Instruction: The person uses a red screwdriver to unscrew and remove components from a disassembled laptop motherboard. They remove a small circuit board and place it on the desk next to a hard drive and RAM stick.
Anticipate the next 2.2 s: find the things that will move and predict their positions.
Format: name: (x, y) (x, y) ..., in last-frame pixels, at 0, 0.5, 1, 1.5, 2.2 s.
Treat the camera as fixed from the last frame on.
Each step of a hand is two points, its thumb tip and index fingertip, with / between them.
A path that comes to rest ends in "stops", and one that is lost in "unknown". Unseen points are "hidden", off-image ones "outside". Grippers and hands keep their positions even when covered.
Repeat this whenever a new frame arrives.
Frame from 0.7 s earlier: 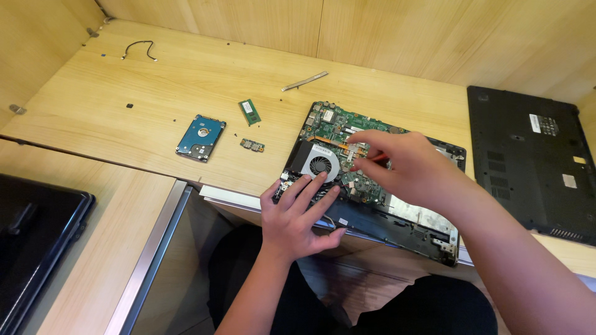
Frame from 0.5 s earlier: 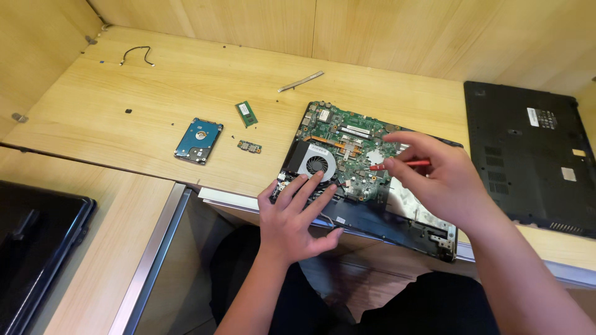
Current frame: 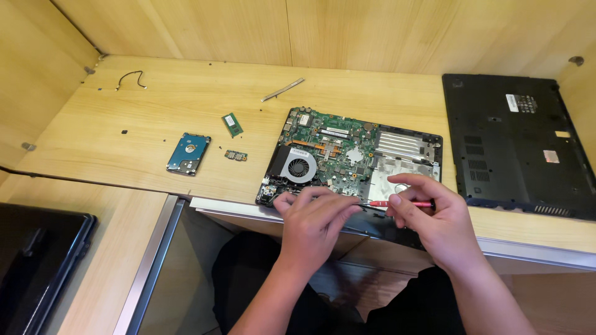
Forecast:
red screwdriver: (391, 204) (473, 194) (465, 198) (461, 198) (458, 198)
green laptop motherboard with fan: (326, 153) (326, 153) (327, 153) (319, 148) (293, 97)
left hand: (355, 203)/(361, 201) (259, 135)/(261, 135) (303, 190)/(315, 150) (297, 184)/(302, 151) (273, 159)/(271, 117)
right hand: (391, 197)/(391, 178) (472, 188)/(483, 180) (464, 192)/(475, 181) (458, 193)/(469, 182) (455, 193)/(465, 184)

